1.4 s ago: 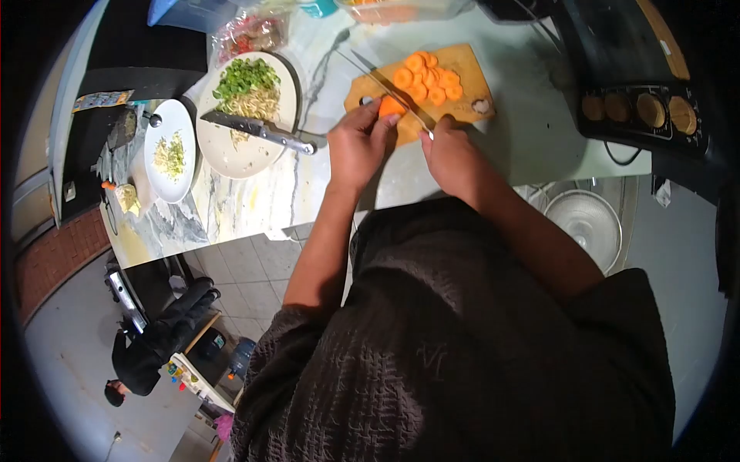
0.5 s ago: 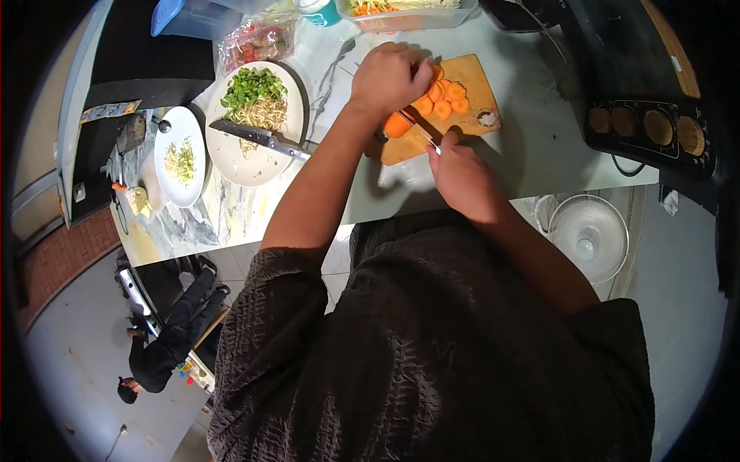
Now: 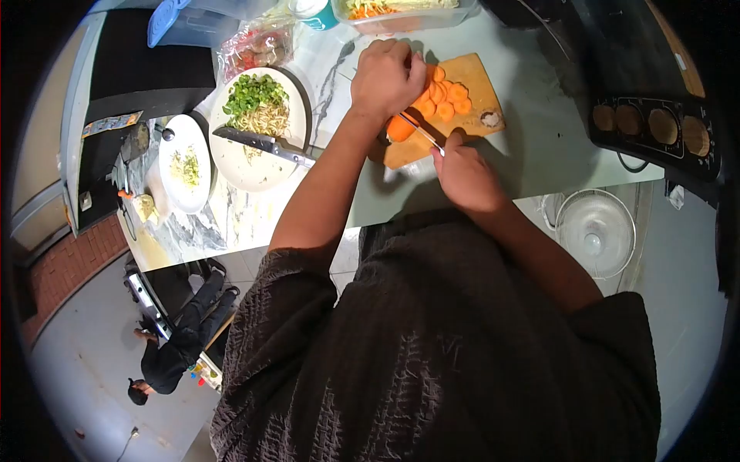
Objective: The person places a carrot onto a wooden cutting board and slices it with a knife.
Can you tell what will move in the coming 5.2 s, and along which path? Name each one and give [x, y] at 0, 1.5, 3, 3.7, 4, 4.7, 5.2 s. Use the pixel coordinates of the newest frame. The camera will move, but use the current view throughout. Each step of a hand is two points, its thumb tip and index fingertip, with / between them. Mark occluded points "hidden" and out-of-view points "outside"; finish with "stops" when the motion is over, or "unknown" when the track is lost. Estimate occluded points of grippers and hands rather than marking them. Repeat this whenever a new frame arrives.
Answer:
long kitchen knife: [419, 128] [425, 127] [409, 118] [417, 122] [419, 123] [412, 112] [410, 111]
carrot chunk: [400, 127] [400, 127] [400, 123] [400, 120] [402, 118] [395, 109] [397, 111]
left hand: [421, 61]/[408, 65] [413, 68]/[405, 69] [407, 142]/[391, 121] [403, 132]/[388, 112] [406, 134]/[388, 115] [396, 121]/[382, 112] [399, 125]/[385, 114]

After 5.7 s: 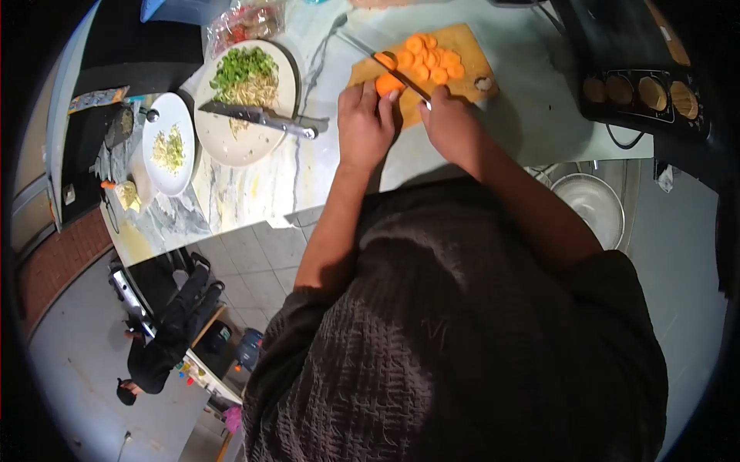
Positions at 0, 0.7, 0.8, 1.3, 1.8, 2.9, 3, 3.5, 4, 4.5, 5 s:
long kitchen knife: [395, 74] [430, 73] [435, 70] [433, 61] [452, 52] [513, 86] [504, 82] [430, 68] [447, 61] [487, 72] [502, 75]
carrot chunk: [388, 84] [394, 83] [394, 86] [401, 98] [401, 98] [401, 98] [401, 98] [372, 113] [378, 105] [376, 91] [364, 93]
round carrot slice: [385, 60] [298, 10] [298, 10] [298, 10] [348, 9] [403, 50] [381, 47] [381, 47] [381, 47] [385, 45] hidden
left hand: [393, 93]/[378, 79] [391, 92]/[378, 69] [391, 95]/[376, 74] [336, 49]/[323, 43] [347, 22]/[348, 20] [407, 48]/[397, 49] [409, 75]/[394, 71] [391, 122]/[367, 105] [397, 115]/[370, 94] [386, 56]/[380, 38] [423, 39]/[423, 33]
right hand: [423, 105]/[441, 104] [458, 118]/[475, 120] [462, 115]/[477, 117] [462, 104]/[473, 106] [478, 101]/[487, 102] [524, 138]/[527, 143] [519, 134]/[521, 139] [469, 110]/[477, 115] [480, 108]/[485, 114] [509, 124]/[511, 132] [519, 127]/[517, 134]

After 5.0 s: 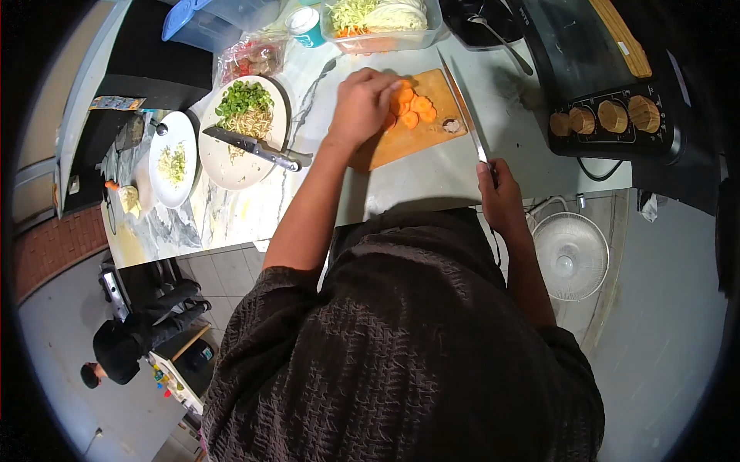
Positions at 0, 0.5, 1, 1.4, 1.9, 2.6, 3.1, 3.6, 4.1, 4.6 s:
long kitchen knife: [467, 117] [460, 115] [377, 133] [402, 130] [406, 131] [394, 122] [378, 124] stops
carrot chunk: [344, 133] [333, 134] [322, 136] [343, 139] [369, 127] stops
left hand: [395, 86]/[396, 80] [365, 110]/[363, 94] [334, 144]/[319, 127] [351, 148]/[336, 130] [375, 137]/[361, 118] [373, 135]/[360, 119] [370, 132]/[359, 121] stops
right hand: [481, 165]/[482, 172] [474, 161]/[476, 167] [409, 167]/[418, 171] [425, 166]/[436, 178] [430, 171]/[439, 182] [420, 166]/[429, 175] [407, 164]/[418, 173] [405, 161]/[417, 170] [404, 162]/[418, 173] [406, 163]/[421, 175]

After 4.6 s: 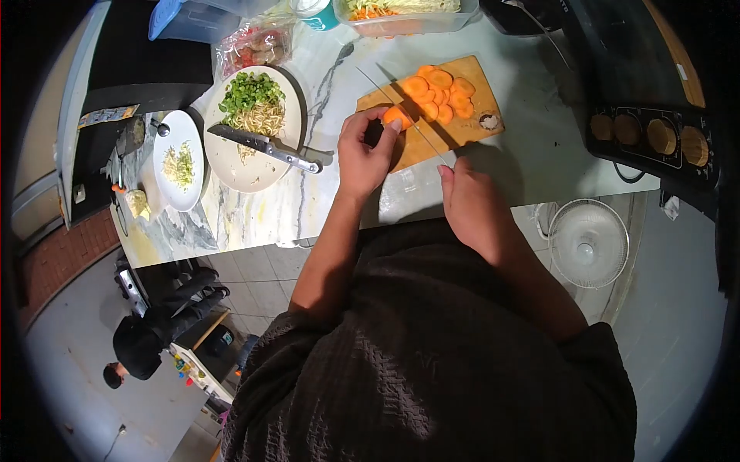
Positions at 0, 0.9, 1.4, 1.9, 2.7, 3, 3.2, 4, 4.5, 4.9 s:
long kitchen knife: [412, 124] [409, 121] [411, 122] [408, 117] [408, 118] [406, 116] [411, 116] [407, 113] stops
right hand: [442, 169]/[456, 180] [435, 158]/[449, 166] [440, 160]/[455, 168] [436, 155]/[454, 158] [438, 149]/[453, 159] [436, 147]/[451, 155] [439, 149]/[453, 157] [433, 143]/[452, 146] [436, 143]/[451, 151] [433, 140]/[443, 152]

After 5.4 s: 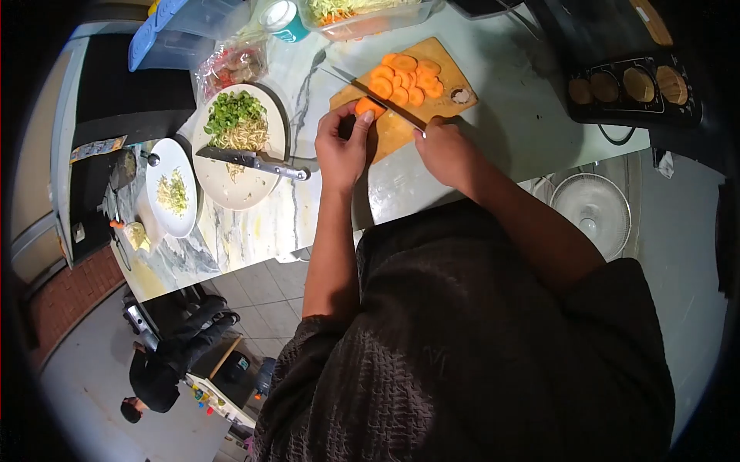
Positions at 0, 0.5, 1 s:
long kitchen knife: [383, 102] [389, 115] [407, 115]
carrot chunk: [369, 109] [347, 117] [367, 113]
left hand: [368, 115]/[356, 109] [347, 124]/[336, 115] [364, 121]/[354, 110]
right hand: [415, 131]/[430, 140] [426, 151]/[442, 160] [433, 152]/[447, 156]

